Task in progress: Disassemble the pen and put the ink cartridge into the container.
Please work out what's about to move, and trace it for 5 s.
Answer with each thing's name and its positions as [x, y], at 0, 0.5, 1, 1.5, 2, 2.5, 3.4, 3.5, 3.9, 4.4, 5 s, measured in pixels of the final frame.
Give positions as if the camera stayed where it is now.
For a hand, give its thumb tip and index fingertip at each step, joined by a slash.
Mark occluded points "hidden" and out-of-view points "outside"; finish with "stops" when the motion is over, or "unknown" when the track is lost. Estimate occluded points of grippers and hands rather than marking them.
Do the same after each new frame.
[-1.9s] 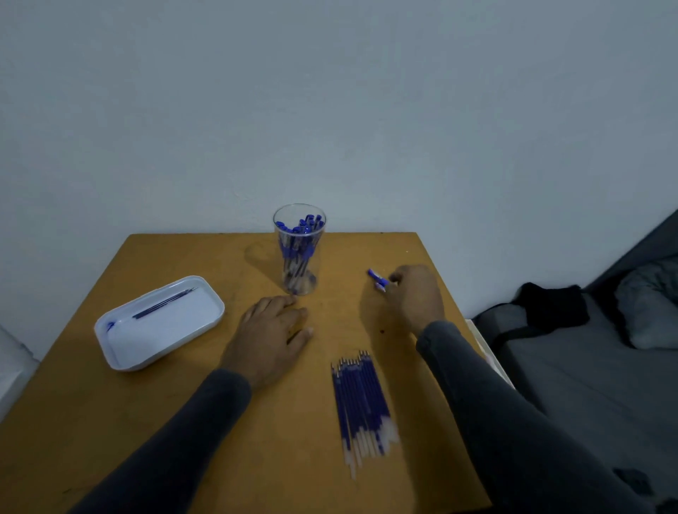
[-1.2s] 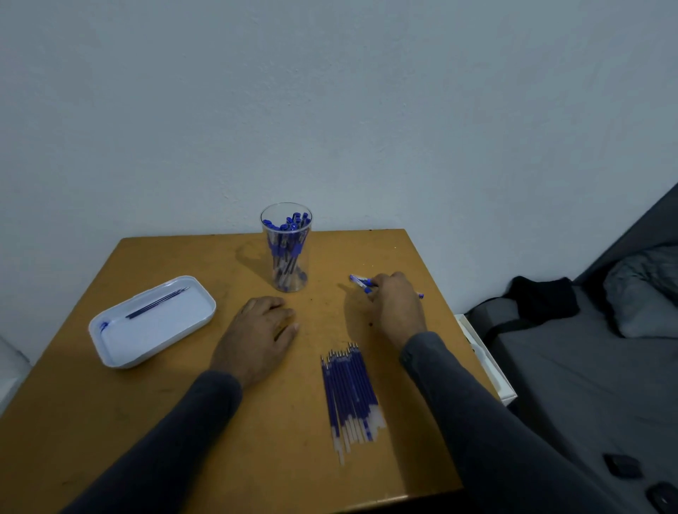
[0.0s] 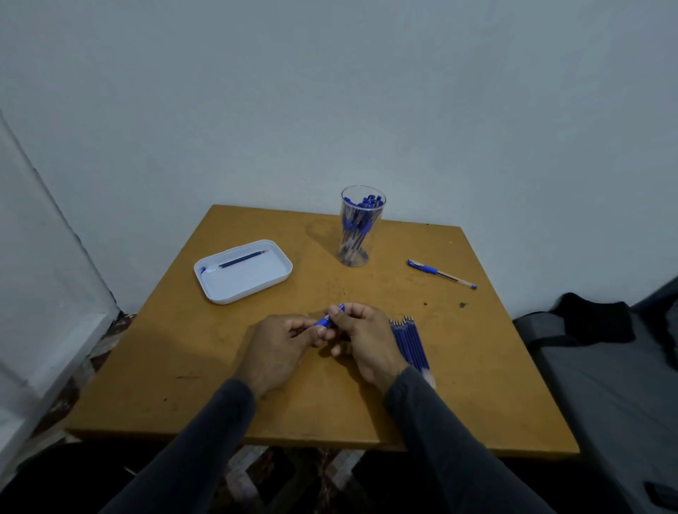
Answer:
clear pen with blue grip: [319, 324] [319, 327] [312, 325] [315, 327] [319, 332] [319, 332] [312, 327] [311, 325] [312, 327] [318, 325] [371, 327]
blue pen cap: [337, 311] [338, 314] [345, 317] [339, 325] hidden hidden [338, 326] stops
small metal pen tip cone: hidden hidden [329, 311] [333, 315] [339, 319] [336, 324] [345, 318] [333, 333] [325, 344] [333, 341] [333, 341]
blue ink cartridge: hidden hidden hidden hidden hidden hidden [332, 313] [330, 309] [332, 311] [335, 312] [426, 353]
left hand: [322, 324]/[328, 327] [319, 326]/[329, 328] [314, 326]/[321, 317] [319, 332]/[324, 317] [321, 336]/[327, 323] [322, 338]/[328, 323] [317, 330]/[320, 315] [314, 328]/[316, 313] [316, 331]/[317, 314] [322, 331]/[327, 316] [378, 328]/[378, 309]
right hand: [329, 308]/[324, 316] [336, 309]/[327, 315] [343, 310]/[342, 307] [352, 297]/[347, 314] [338, 322]/[331, 314] [337, 314]/[338, 322] [349, 313]/[346, 313] [336, 327]/[336, 324] [329, 336]/[334, 328] [340, 310]/[333, 313] [431, 318]/[429, 318]

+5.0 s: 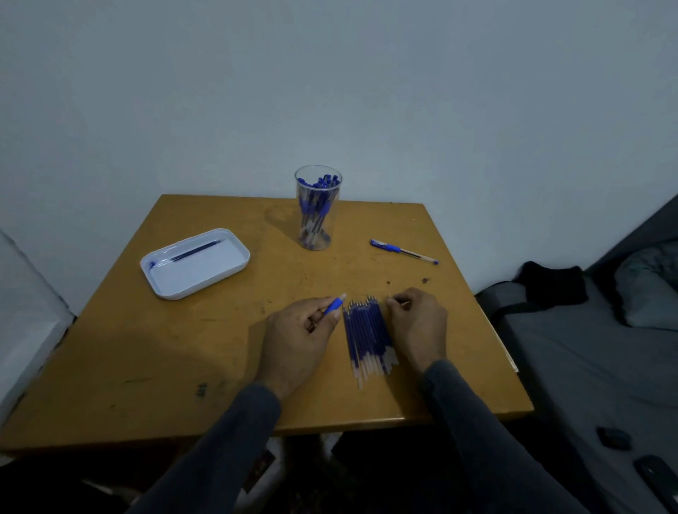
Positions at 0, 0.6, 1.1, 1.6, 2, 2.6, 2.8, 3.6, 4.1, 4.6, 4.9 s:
clear pen with blue grip: [329, 309] [334, 303] [291, 282] [117, 277] [100, 285] [107, 287] [115, 283] [280, 304] [289, 306] stops
blue ink cartridge: [192, 250] [192, 250] [192, 250] [192, 250] [178, 258] [170, 254] [170, 238] [338, 265] [344, 266] [328, 278] [307, 289]
left hand: [337, 310]/[336, 291] [339, 302]/[338, 284] [297, 282]/[294, 265] [117, 278]/[115, 267] [98, 285]/[95, 272] [105, 286]/[102, 275] [115, 286]/[116, 278] [276, 308]/[282, 290] [287, 310]/[292, 291] [285, 312]/[290, 292] [283, 310]/[287, 289]
right hand: [393, 296]/[392, 297] [392, 300]/[387, 301] [352, 285]/[357, 285] [205, 249]/[195, 242] [185, 251]/[184, 253] [178, 248]/[174, 250] [190, 242]/[176, 244] [322, 268]/[318, 277] [329, 270]/[326, 281] [324, 273]/[316, 289] [333, 277]/[321, 286]

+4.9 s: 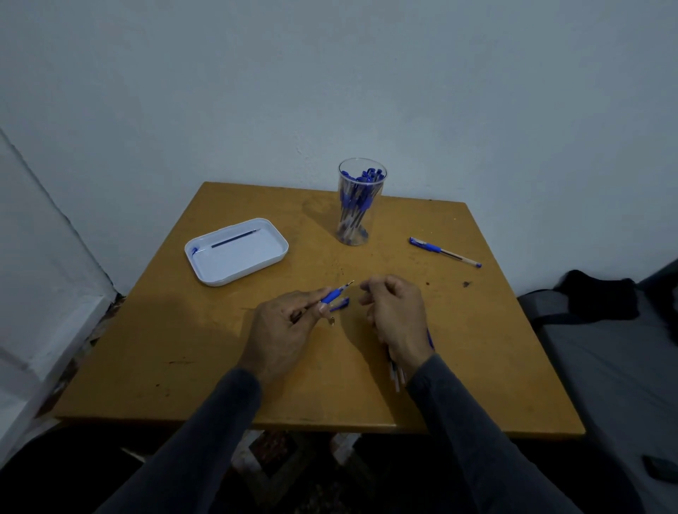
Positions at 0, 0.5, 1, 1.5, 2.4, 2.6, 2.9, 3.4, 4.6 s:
clear pen with blue grip: [324, 300] [325, 301] [324, 304] [327, 308] [328, 308] [327, 309] [326, 310] [308, 289] [319, 300]
blue pen cap: [340, 305] [340, 305] [340, 305] hidden hidden hidden hidden [330, 306] [341, 284]
small metal pen tip cone: [332, 321] [330, 320] [354, 286] [349, 297] [349, 299] [344, 292] [337, 283] [327, 268] hidden
left hand: [322, 305]/[327, 284] [320, 305]/[325, 284] [322, 309]/[328, 290] [326, 313]/[331, 293] [326, 314]/[331, 294] [325, 313]/[331, 292] [326, 314]/[332, 292] [305, 296]/[305, 272] [313, 307]/[318, 292]
right hand: [373, 275]/[361, 283] [331, 312]/[332, 310] [360, 284]/[353, 283] [348, 278]/[357, 308] [347, 288]/[351, 302] [341, 281]/[346, 303] [343, 292]/[348, 300] [336, 302]/[338, 294] [340, 285]/[335, 273]

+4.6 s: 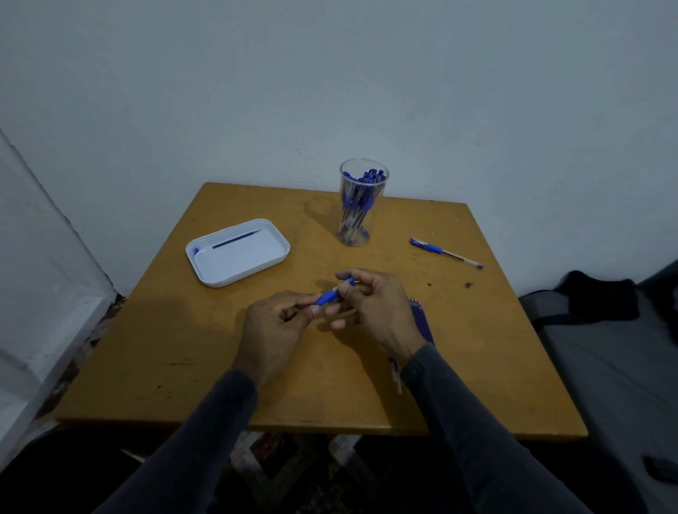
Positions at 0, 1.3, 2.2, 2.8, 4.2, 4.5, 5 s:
clear pen with blue grip: [321, 301] [358, 196] hidden hidden hidden hidden hidden
clear pen with blue grip: [446, 253] [446, 253] [446, 245] [413, 265] [316, 311] stops
blue pen cap: [420, 244] hidden [422, 241] [406, 239] [336, 298] [335, 299] [340, 292]
left hand: [315, 308]/[320, 293] [371, 271]/[367, 255] [393, 270]/[393, 254] [371, 273]/[374, 259] [314, 312]/[322, 317] [316, 311]/[323, 314] [313, 309]/[323, 306]
right hand: [342, 286]/[337, 274] [363, 157]/[361, 158] [443, 252]/[440, 250] [396, 262]/[401, 221] [334, 297]/[327, 297] [335, 297]/[328, 297] [350, 287]/[342, 288]

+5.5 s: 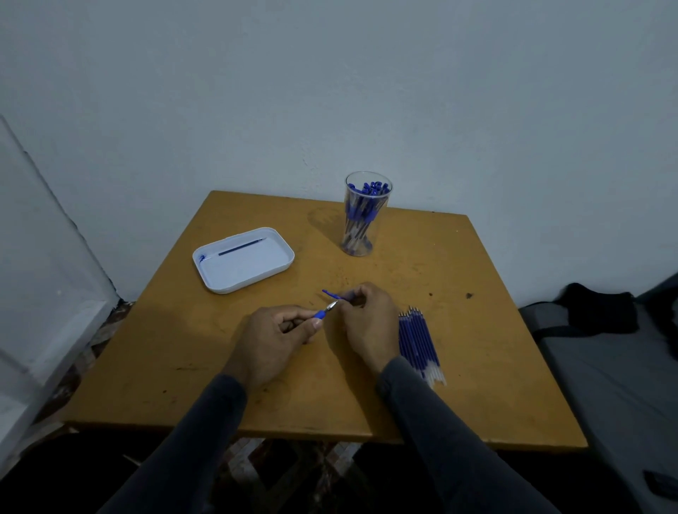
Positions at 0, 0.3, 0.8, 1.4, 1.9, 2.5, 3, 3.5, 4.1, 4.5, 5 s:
clear pen with blue grip: [315, 318] [317, 324] [318, 326] [321, 329] [320, 326] [317, 323] [317, 322] [315, 320] [334, 307] [332, 305] [318, 296]
small metal pen tip cone: [332, 305] [336, 312] [334, 319] hidden hidden [355, 301] [335, 325] stops
blue ink cartridge: hidden hidden hidden hidden hidden [338, 311] [336, 309] [339, 302] [429, 339] [423, 338] hidden
left hand: [317, 321]/[322, 315] [323, 330]/[326, 320] [324, 331]/[328, 321] [324, 333]/[329, 328] [322, 331]/[327, 325] [321, 326]/[324, 321] [318, 326]/[323, 320] [318, 323]/[321, 317] [340, 308]/[342, 302] [337, 307]/[339, 298] [323, 296]/[323, 287]
right hand: [342, 300]/[339, 299] [346, 300]/[342, 295] [334, 310]/[337, 326] [336, 314]/[342, 325] [334, 317]/[333, 308] [354, 297]/[351, 300] [334, 317]/[340, 314] [358, 288]/[348, 293] [433, 305]/[432, 309] [425, 311]/[423, 323] [390, 293]/[395, 301]

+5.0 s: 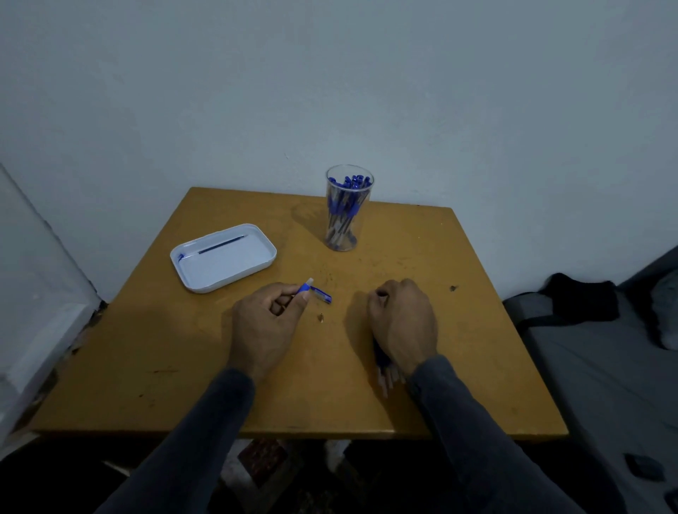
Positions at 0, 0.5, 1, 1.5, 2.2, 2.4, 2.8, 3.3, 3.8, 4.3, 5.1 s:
clear pen with blue grip: [299, 293] [156, 271] [142, 274] [167, 273] [310, 301] [313, 303] [313, 307] [310, 305] [305, 302] [307, 304] [310, 309]
small metal pen tip cone: [321, 318] [321, 318] [321, 318] [321, 318] [321, 318] [321, 318] [321, 318] [321, 318] [321, 318] [323, 310] [339, 286]
blue ink cartridge: [219, 245] [219, 245] [207, 251] [233, 233] [369, 255] [370, 256] [366, 260] [353, 270] [324, 285] [326, 291] [330, 292]
left hand: [304, 292]/[304, 283] [157, 270]/[156, 260] [140, 274]/[140, 265] [166, 273]/[168, 259] [305, 304]/[314, 286] [309, 305]/[318, 290] [309, 310]/[318, 294] [306, 309]/[316, 292] [302, 305]/[311, 288] [305, 308]/[312, 289] [308, 311]/[317, 294]
right hand: [373, 288]/[378, 295] [228, 243]/[220, 237] [209, 247]/[206, 248] [234, 236]/[219, 241] [350, 268]/[350, 275] [351, 265]/[353, 274] [346, 271]/[347, 280] [339, 270]/[335, 286] [348, 272]/[336, 287] [327, 302]/[321, 303] [332, 289]/[332, 298]

